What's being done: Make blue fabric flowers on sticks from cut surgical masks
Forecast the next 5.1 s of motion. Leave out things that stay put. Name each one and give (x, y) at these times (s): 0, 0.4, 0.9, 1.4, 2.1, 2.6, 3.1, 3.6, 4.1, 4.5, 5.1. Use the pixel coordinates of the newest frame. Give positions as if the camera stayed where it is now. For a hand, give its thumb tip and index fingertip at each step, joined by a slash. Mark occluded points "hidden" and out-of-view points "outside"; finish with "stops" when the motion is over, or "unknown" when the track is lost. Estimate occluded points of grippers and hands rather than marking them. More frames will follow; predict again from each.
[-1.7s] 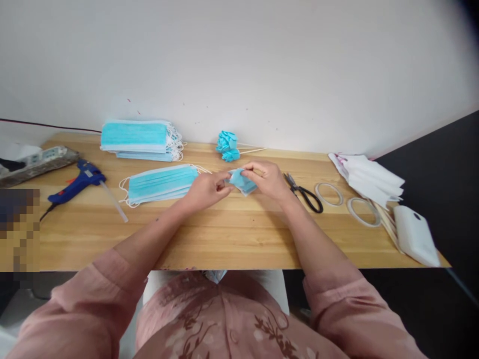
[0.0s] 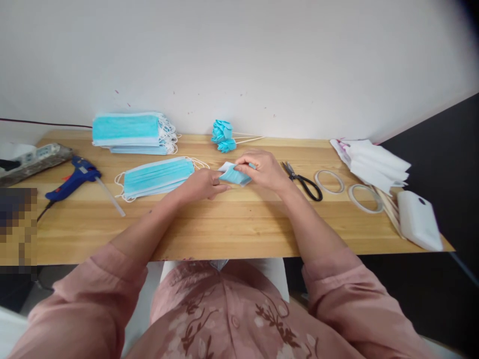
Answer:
folded blue mask piece: (233, 174) (231, 167) (228, 164) (226, 163) (224, 160) (226, 164) (226, 163) (225, 162) (236, 165) (240, 166) (237, 172)
left hand: (229, 188)/(223, 191) (232, 175)/(229, 177) (225, 166)/(218, 151) (221, 159)/(214, 162) (217, 153)/(212, 159) (219, 156)/(215, 160) (220, 155)/(215, 160) (217, 154)/(212, 160) (225, 160)/(222, 166) (220, 161)/(224, 158) (230, 178)/(235, 173)
right hand: (234, 166)/(233, 172) (234, 163)/(234, 167) (235, 160)/(234, 163) (233, 160)/(232, 162) (230, 162)/(229, 161) (233, 159)/(234, 163) (234, 157)/(236, 163) (235, 154)/(228, 156) (244, 148)/(245, 161) (243, 153)/(244, 161) (236, 159)/(236, 166)

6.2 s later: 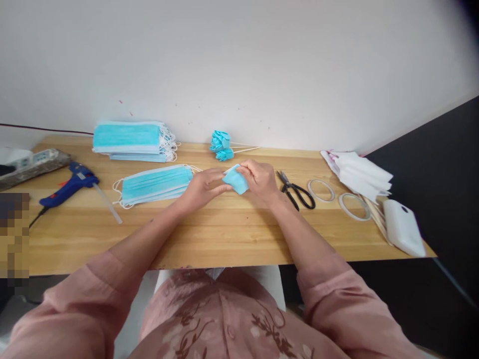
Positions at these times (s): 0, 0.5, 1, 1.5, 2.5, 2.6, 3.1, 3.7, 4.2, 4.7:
folded blue mask piece: (236, 179) (234, 179) (232, 179) (232, 175) (235, 191) (237, 199) (235, 201) (232, 200) (231, 198) (230, 193)
left hand: (235, 187)/(232, 186) (233, 181)/(228, 178) (231, 178)/(222, 179) (227, 174)/(221, 176) (231, 178)/(223, 183) (236, 187)/(229, 190) (235, 190)/(228, 192) (231, 187)/(228, 190) stops

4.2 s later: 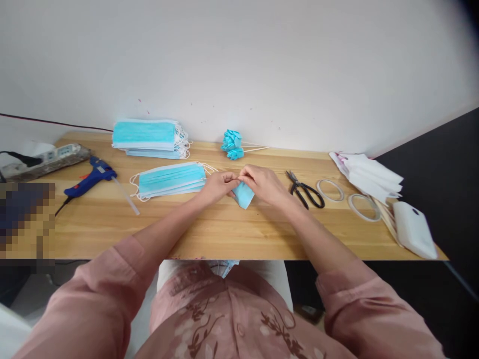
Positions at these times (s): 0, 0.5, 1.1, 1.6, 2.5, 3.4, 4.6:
folded blue mask piece: (243, 194) (242, 190) (245, 182) (240, 179) (249, 175) (251, 176) (240, 172)
left hand: (241, 182)/(238, 186) (240, 182)/(237, 186) (238, 176)/(233, 179) (234, 169)/(228, 172) (252, 181)/(242, 184) (244, 178)/(235, 188) (239, 169)/(241, 171)
right hand: (240, 177)/(243, 181) (248, 172)/(245, 173) (250, 173)/(251, 177) (249, 174)/(248, 177) (250, 170)/(250, 175) (254, 172)/(252, 175) (248, 168)/(246, 174)

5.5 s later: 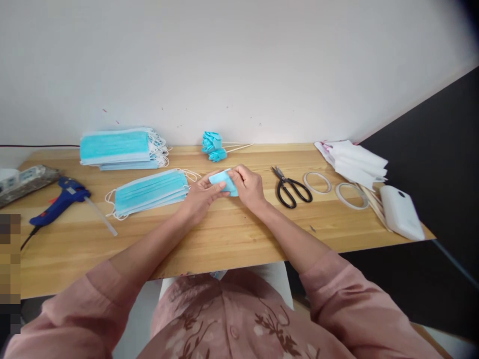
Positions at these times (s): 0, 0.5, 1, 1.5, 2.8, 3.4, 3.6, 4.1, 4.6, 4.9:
folded blue mask piece: (223, 181) (212, 174) (207, 171) stops
black-handled scissors: (288, 185) (288, 185) (285, 187) (286, 191) (258, 222) (243, 209) (242, 207) (235, 204) (233, 199) (231, 189)
left hand: (228, 182)/(226, 176) (217, 175)/(212, 174) (208, 170)/(203, 171) (208, 171)/(205, 170) (208, 172)/(206, 170) (207, 173)/(207, 172) (207, 173)/(207, 172) (209, 169)/(207, 171) stops
right hand: (228, 170)/(229, 179) (257, 159)/(256, 161) (285, 188)/(287, 181) (284, 185)/(285, 175) (261, 205)/(238, 205) (244, 198)/(227, 200) (243, 196)/(226, 199) (233, 197)/(222, 198) (230, 191)/(221, 195) (229, 181)/(220, 187)

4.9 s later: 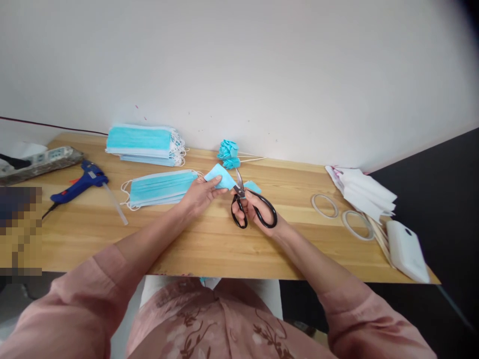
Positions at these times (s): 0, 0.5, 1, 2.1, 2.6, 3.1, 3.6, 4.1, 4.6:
left hand: (226, 176)/(223, 178) (228, 176)/(224, 177) (227, 177)/(225, 177) (228, 176)/(226, 178) (228, 177)/(226, 179) (227, 177)/(225, 179) (232, 182)/(232, 183) stops
right hand: (244, 192)/(233, 195) (248, 193)/(233, 197) (248, 193)/(233, 198) (245, 194)/(232, 200) (252, 193)/(231, 200) (252, 194)/(226, 193) (252, 192)/(228, 190) (251, 192)/(232, 184) (250, 193)/(232, 183)

